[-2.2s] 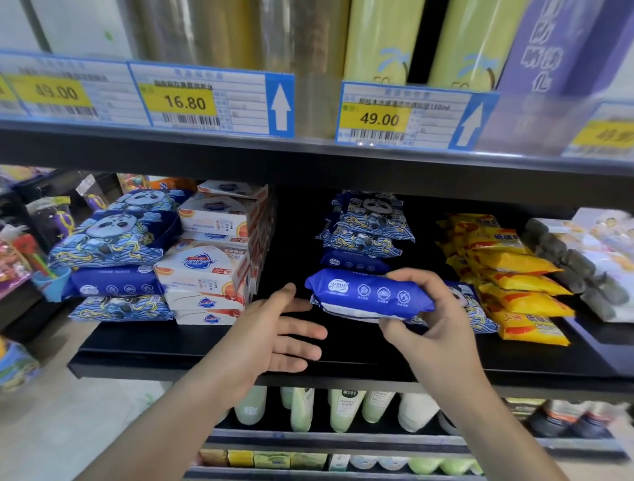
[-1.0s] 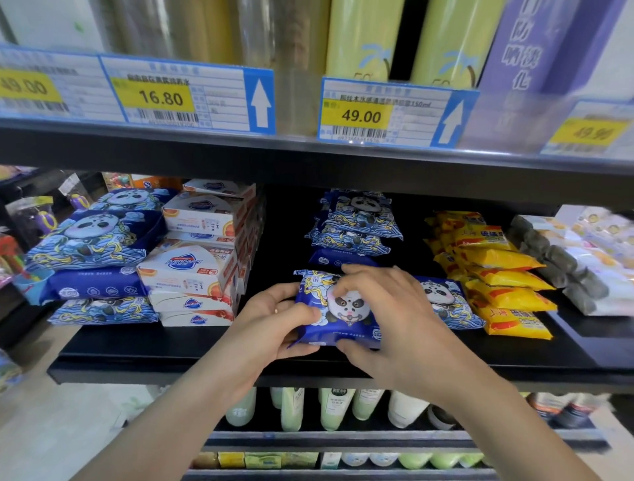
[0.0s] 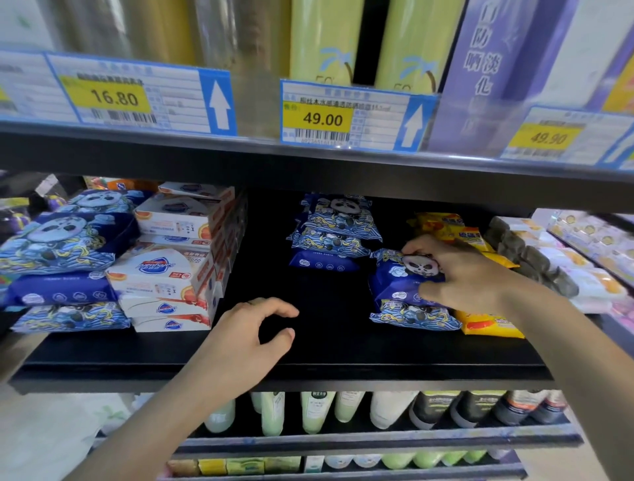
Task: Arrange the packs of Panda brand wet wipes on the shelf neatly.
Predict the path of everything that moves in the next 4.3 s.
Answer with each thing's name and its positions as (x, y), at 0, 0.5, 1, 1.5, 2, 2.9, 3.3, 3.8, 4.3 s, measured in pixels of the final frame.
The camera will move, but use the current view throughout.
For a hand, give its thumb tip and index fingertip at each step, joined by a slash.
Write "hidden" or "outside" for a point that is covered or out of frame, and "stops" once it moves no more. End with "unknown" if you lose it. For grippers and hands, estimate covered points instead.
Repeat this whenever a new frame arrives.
blue panda wet wipes pack: (342, 216) (342, 216) (339, 213) (307, 247) (287, 305) (291, 298) (299, 307) (297, 321) (304, 323)
left hand: (294, 328)/(301, 311) (286, 337)/(292, 316) (282, 338)/(289, 320) (268, 307)/(284, 317) (284, 304)/(281, 296) (283, 322)/(271, 280) (285, 329)/(278, 285) (276, 336)/(279, 287) (237, 299)/(251, 273)
right hand: (420, 287)/(405, 252) (380, 240)/(386, 212) (334, 237)/(343, 198) (315, 274)/(314, 222) (307, 334)/(297, 271) (358, 270)/(341, 288) (347, 267)/(308, 317) (323, 310)/(312, 308) (330, 326)/(326, 310)

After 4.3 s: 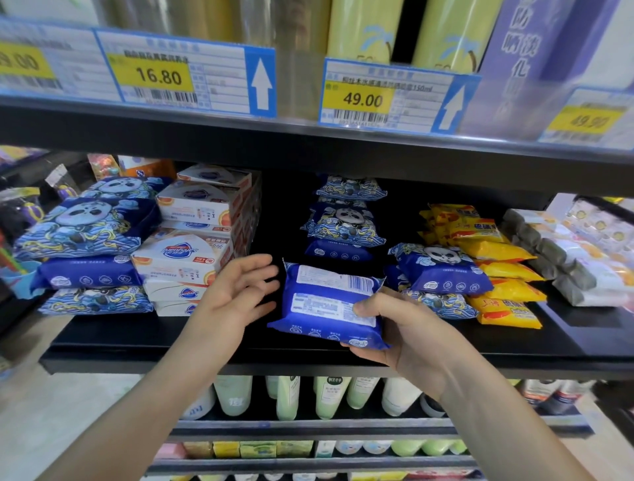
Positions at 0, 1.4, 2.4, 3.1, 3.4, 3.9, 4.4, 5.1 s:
blue panda wet wipes pack: (330, 306) (327, 312) (445, 237) (450, 238) stops
blue panda wet wipes pack: (344, 226) (344, 226) (344, 226) (344, 226) (344, 226) (334, 224) (335, 222) (312, 288)
left hand: (258, 285)/(271, 260) (307, 318)/(318, 320) (309, 304)/(322, 286) (307, 316)/(316, 298) (303, 316)/(313, 297) (300, 322)/(307, 302) (299, 320)/(305, 301) (303, 283)/(293, 266)
right hand: (351, 312)/(345, 297) (357, 336)/(351, 302) (435, 264)/(424, 214) (436, 254)/(423, 206) (401, 232)/(401, 197) (333, 248)/(331, 209) (345, 228)/(337, 206) (330, 317)/(311, 262)

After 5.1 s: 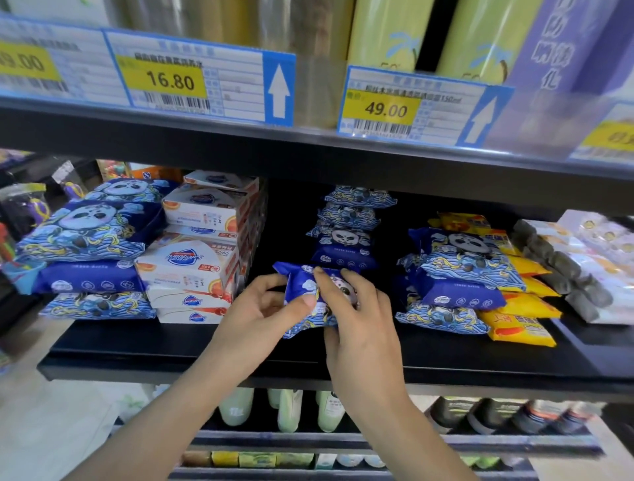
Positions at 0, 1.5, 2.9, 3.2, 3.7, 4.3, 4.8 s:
blue panda wet wipes pack: (319, 299) (330, 306) (319, 317) (319, 316) (317, 306) (338, 318) (346, 313)
left hand: (311, 294)/(300, 276) (295, 330)/(306, 287) (312, 305)/(311, 304) (311, 305)/(317, 295) (309, 320)/(300, 281) (319, 341)/(322, 294) (302, 332)/(312, 274)
right hand: (336, 329)/(319, 272) (357, 272)/(337, 298) (340, 343)/(353, 285) (336, 343)/(377, 260) (399, 285)/(387, 275) (377, 282)/(335, 321) (372, 309)/(351, 306)

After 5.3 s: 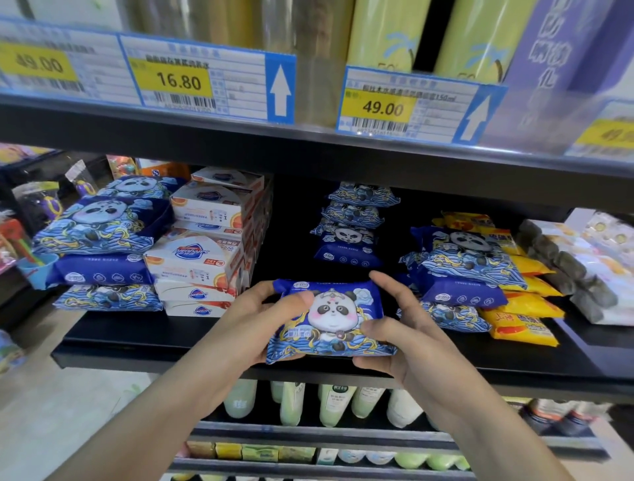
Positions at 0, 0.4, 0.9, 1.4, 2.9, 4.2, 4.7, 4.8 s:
blue panda wet wipes pack: (330, 320) (321, 322) (339, 337) (453, 358) (482, 347) stops
blue panda wet wipes pack: (346, 245) (346, 245) (346, 245) (346, 245) (346, 245) (321, 297) stops
left hand: (320, 305)/(307, 295) (311, 313)/(310, 293) (334, 322)/(331, 301) (331, 324)/(341, 305) (313, 326)/(327, 311) (301, 279)/(291, 261) (312, 297)/(314, 286) (311, 296)/(312, 285)
right hand: (359, 326)/(364, 273) (331, 365)/(338, 289) (351, 376)/(335, 296) (462, 397)/(437, 327) (346, 302)/(337, 272) (333, 323)/(325, 258) (339, 333)/(332, 253) (335, 336)/(333, 255)

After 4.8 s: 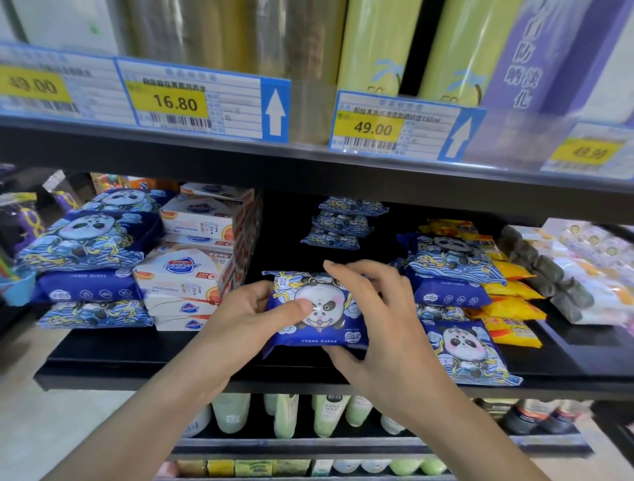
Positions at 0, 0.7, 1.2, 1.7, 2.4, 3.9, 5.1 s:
blue panda wet wipes pack: (317, 310) (312, 300) (324, 308) (317, 321) (326, 315) (337, 341) (473, 340)
left hand: (304, 306)/(305, 295) (298, 313)/(292, 279) (303, 331)/(301, 287) (291, 342)/(301, 276) (262, 298)/(280, 306) (323, 331)/(319, 312) (318, 326)/(332, 323)
right hand: (329, 346)/(326, 266) (377, 266)/(353, 292) (373, 263)/(324, 325) (335, 312)/(329, 301) (350, 342)/(340, 304) (339, 375)/(320, 321) (480, 365)/(450, 310)

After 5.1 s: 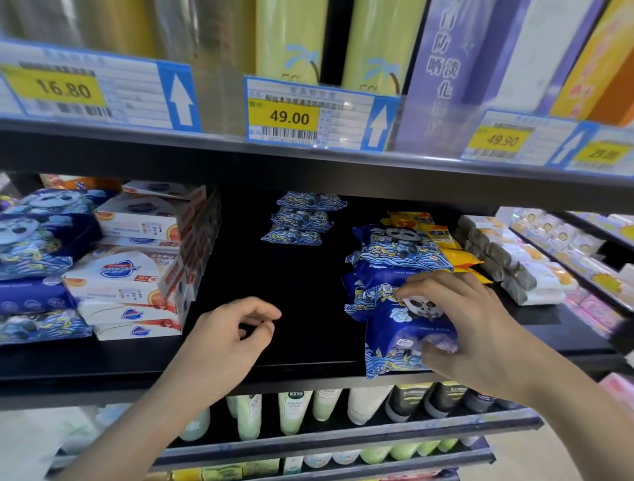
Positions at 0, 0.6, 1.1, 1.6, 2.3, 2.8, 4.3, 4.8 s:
blue panda wet wipes pack: (411, 327) (368, 325) stops
blue panda wet wipes pack: (311, 201) (311, 201) (297, 201) (285, 197) (249, 303) (245, 320) (257, 327) (258, 312)
left hand: (271, 323)/(284, 320) (269, 344)/(275, 321) (268, 344)/(272, 318) (266, 340)/(270, 317) (237, 285)/(262, 295) (236, 313)/(243, 305) (199, 327)/(214, 282) unknown
right hand: (426, 351)/(397, 299) (302, 243)/(303, 202) (317, 210)/(313, 214) (309, 212)/(304, 208) (281, 354)/(256, 291) (288, 324)/(301, 282) (282, 327)/(289, 302) (286, 340)/(282, 293)

